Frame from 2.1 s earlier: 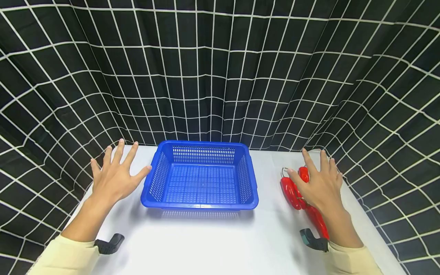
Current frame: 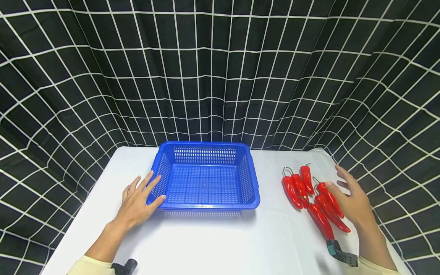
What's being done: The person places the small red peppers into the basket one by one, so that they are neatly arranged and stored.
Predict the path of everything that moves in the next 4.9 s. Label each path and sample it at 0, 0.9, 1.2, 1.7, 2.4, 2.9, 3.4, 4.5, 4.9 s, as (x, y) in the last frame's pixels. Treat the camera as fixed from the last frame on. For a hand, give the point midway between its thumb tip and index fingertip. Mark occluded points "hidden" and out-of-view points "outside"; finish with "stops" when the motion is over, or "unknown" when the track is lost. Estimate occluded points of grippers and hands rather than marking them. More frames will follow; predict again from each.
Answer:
small red pepper: (329, 198) (329, 198) (329, 198) (329, 198) (329, 198) (334, 199) (341, 199) (345, 190) (338, 188)
right hand: (336, 175) (347, 178) (346, 181) (345, 184) (336, 191) (339, 193) (349, 190) (354, 180) (347, 175)

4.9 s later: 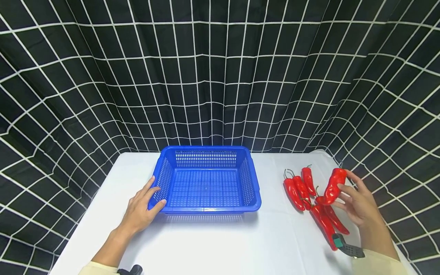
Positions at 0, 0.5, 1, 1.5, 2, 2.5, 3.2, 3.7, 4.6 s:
small red pepper: (334, 186) (320, 182) (293, 179) (264, 176) (239, 176) (219, 177) (197, 180) (187, 183) (180, 188)
right hand: (347, 175) (331, 171) (304, 167) (273, 162) (248, 163) (227, 166) (203, 168) (193, 172) (185, 180)

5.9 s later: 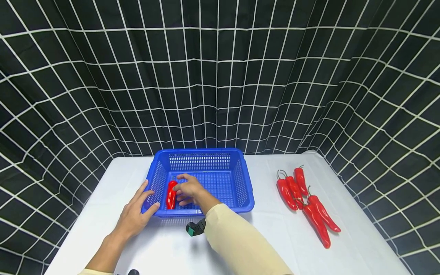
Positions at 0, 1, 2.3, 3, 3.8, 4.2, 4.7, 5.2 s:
right hand: (179, 184) (191, 175) (215, 175) (237, 177) (270, 176) (280, 179) (299, 180) (314, 180)

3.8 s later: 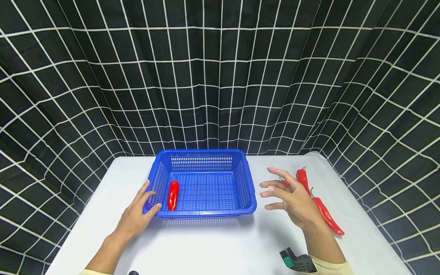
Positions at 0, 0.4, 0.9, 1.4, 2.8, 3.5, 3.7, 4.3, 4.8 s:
right hand: (273, 178) (283, 180) (302, 182) (317, 182) (343, 193) (333, 203) (329, 203) stops

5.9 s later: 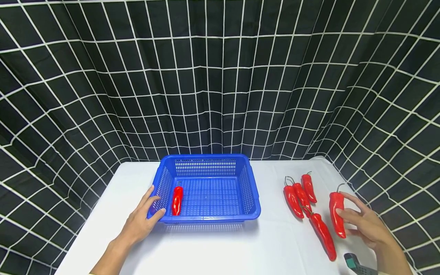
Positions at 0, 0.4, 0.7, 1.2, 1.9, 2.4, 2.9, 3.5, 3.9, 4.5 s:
small red pepper: (337, 214) (330, 206) (326, 203) (310, 196) (285, 192) (273, 191) (260, 190) (241, 190) (233, 191) (222, 190)
right hand: (344, 201) (336, 191) (333, 188) (317, 181) (293, 177) (280, 175) (267, 175) (247, 177) (239, 178) (228, 178)

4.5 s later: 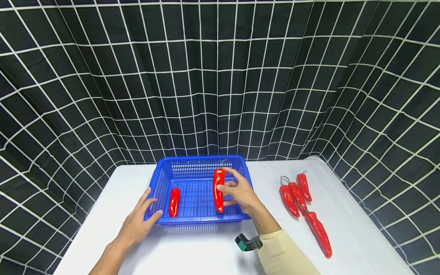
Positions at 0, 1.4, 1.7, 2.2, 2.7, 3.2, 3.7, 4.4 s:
small red pepper: (219, 190) (202, 191) (200, 192) (194, 194) (191, 196) (188, 198) (188, 200) (186, 203)
right hand: (224, 178) (206, 180) (204, 182) (199, 184) (196, 187) (193, 190) (191, 193) (192, 194)

